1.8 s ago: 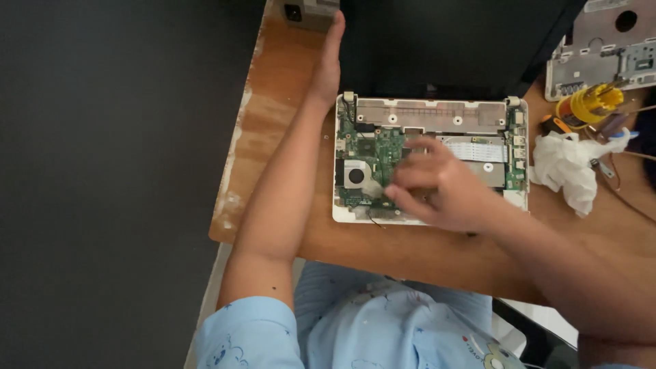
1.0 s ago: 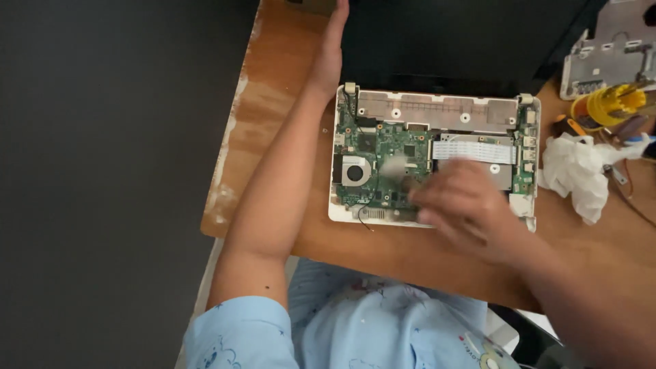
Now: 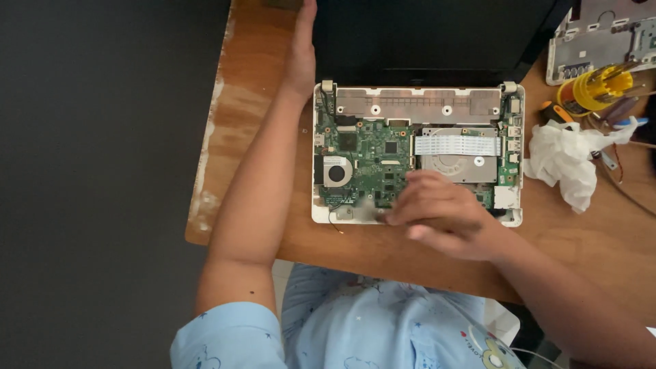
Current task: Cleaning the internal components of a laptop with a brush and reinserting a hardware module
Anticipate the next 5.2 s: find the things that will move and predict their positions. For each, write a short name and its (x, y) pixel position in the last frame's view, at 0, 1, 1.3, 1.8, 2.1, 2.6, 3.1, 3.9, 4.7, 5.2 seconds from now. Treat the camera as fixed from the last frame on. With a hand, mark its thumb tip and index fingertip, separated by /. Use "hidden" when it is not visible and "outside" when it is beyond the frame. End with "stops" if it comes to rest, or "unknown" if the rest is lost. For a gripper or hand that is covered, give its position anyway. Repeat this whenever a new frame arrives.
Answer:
wooden-handled brush: (422, 219) (482, 180) (444, 169) (480, 188) (470, 217) (423, 231) (435, 219) (402, 222) (425, 220) (432, 215)
left hand: (304, 15)/outside (309, 8)/outside (305, 11)/outside (308, 10)/outside (308, 7)/outside (312, 10)/outside (319, 7)/outside (317, 5)/(345, 2) (312, 10)/outside (313, 12)/outside
right hand: (406, 234)/(392, 226) (464, 167)/(451, 171) (427, 171)/(424, 167) (468, 176)/(450, 195) (443, 212)/(441, 234) (392, 232)/(390, 229) (421, 214)/(406, 217) (391, 230)/(375, 223) (411, 219)/(402, 220) (413, 213)/(407, 217)

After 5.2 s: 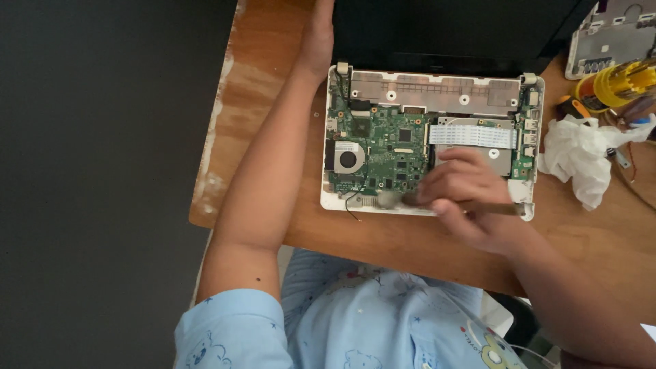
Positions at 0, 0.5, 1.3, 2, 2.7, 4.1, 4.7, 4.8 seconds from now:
wooden-handled brush: (451, 205) (585, 142) (566, 154) (629, 145) (604, 152) (608, 121) (600, 142) (601, 153)
left hand: outside (312, 9)/outside outside outside outside outside outside outside
right hand: (432, 202)/(423, 207) (560, 125)/(520, 145) (547, 141)/(531, 159) (634, 116)/(596, 150) (596, 126)/(582, 156) (603, 104)/(586, 110) (587, 124)/(575, 140) (605, 125)/(579, 158)

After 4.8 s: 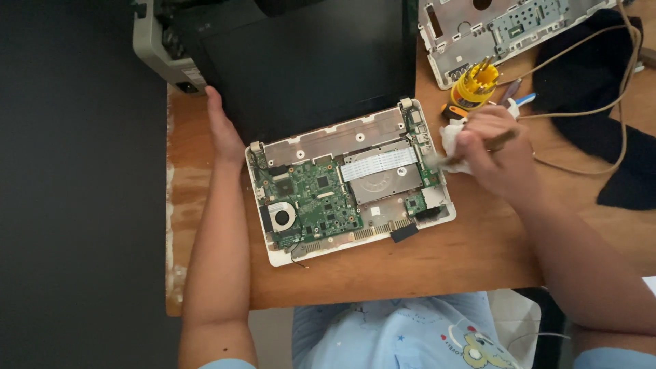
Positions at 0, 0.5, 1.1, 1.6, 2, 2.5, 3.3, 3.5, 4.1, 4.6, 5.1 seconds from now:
wooden-handled brush: (474, 150) (478, 161) (475, 165) (494, 135) (458, 117) stops
left hand: (209, 90)/(235, 70) (205, 89)/(224, 67) (205, 88)/(231, 63) (189, 93)/(215, 62) (422, 228)/(414, 173) (433, 218)/(443, 189) (389, 183)/(394, 151) (390, 184)/(383, 158) (385, 179)/(386, 174) (387, 193)/(384, 180) (411, 191)/(389, 154)
right hand: (463, 129)/(463, 158) (459, 142)/(473, 170) (450, 147)/(469, 170) (497, 113)/(478, 139) (467, 111)/(449, 107) (465, 109)/(450, 116) (463, 107)/(442, 112) stops

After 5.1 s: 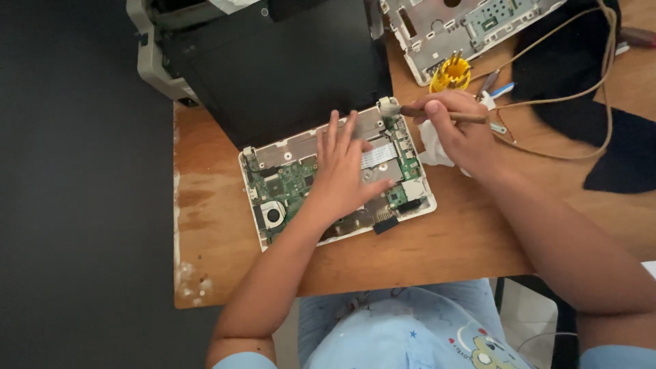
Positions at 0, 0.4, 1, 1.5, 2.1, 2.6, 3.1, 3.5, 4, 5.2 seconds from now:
wooden-handled brush: (434, 114) (433, 113) (433, 113) (433, 112) (411, 121) (417, 147) (417, 147) (417, 147) hidden hidden
small circuit board module: hidden hidden hidden (378, 165) (386, 172) (372, 160) (357, 148) (354, 137) hidden (357, 140)
black cloth: (579, 100) (579, 100) (579, 100) (579, 100) (579, 100) (579, 100) (582, 84) (634, 111) (488, 147) (494, 147)
left hand: (393, 184)/(371, 151) (390, 184)/(365, 152) (387, 179)/(367, 138) (391, 187)/(367, 152) (384, 195)/(388, 182) (385, 186)/(384, 188) (347, 140)/(350, 139) (344, 136)/(361, 125) (361, 145)/(373, 129) (351, 141)/(357, 123)
right hand: (431, 98)/(412, 106) (431, 97)/(412, 105) (430, 98)/(412, 106) (431, 99)/(414, 105) (397, 144)/(401, 102) (566, 15)/(555, 12) (633, 21)/(633, 35) outside (377, 149)/(363, 146) (404, 127)/(388, 117)

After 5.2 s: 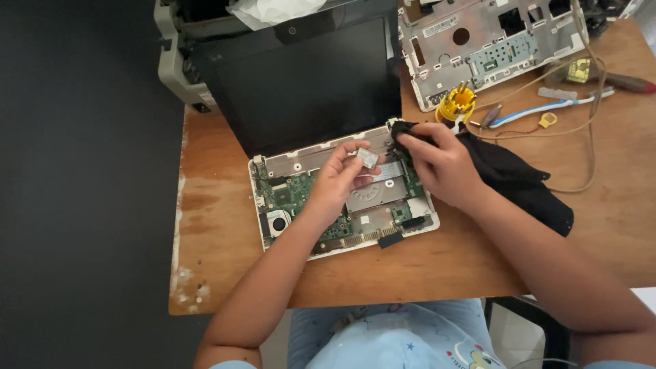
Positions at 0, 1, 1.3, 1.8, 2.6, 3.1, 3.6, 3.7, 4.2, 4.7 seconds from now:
left hand: (361, 159)/(368, 142) (375, 170)/(375, 143) (373, 166)/(372, 140) (375, 169)/(375, 146) (379, 174)/(379, 151) (366, 159)/(369, 138) (366, 159)/(369, 140) (367, 161)/(371, 141) (372, 174)/(369, 133) (364, 159)/(365, 143)
right hand: (414, 149)/(400, 139) (404, 165)/(386, 157) (398, 172)/(383, 164) (404, 167)/(384, 154) (409, 157)/(389, 147) (395, 175)/(380, 170) (399, 170)/(385, 162) (401, 160)/(385, 155) (394, 176)/(377, 170) (416, 153)/(397, 139)

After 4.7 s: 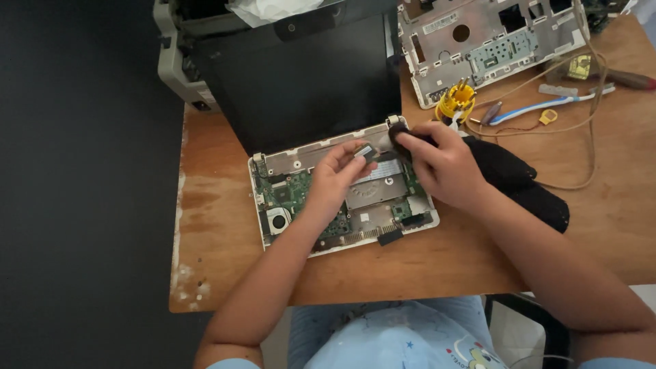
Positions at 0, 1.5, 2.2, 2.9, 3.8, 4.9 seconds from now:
left hand: (363, 157)/(365, 141) (374, 165)/(373, 140) (370, 167)/(370, 156) (374, 165)/(377, 152) (378, 169)/(375, 142) (379, 173)/(379, 144)
right hand: (415, 150)/(396, 137) (414, 157)/(396, 146) (410, 161)/(392, 147) (407, 158)/(388, 146) (401, 171)/(383, 164) (410, 159)/(394, 149)

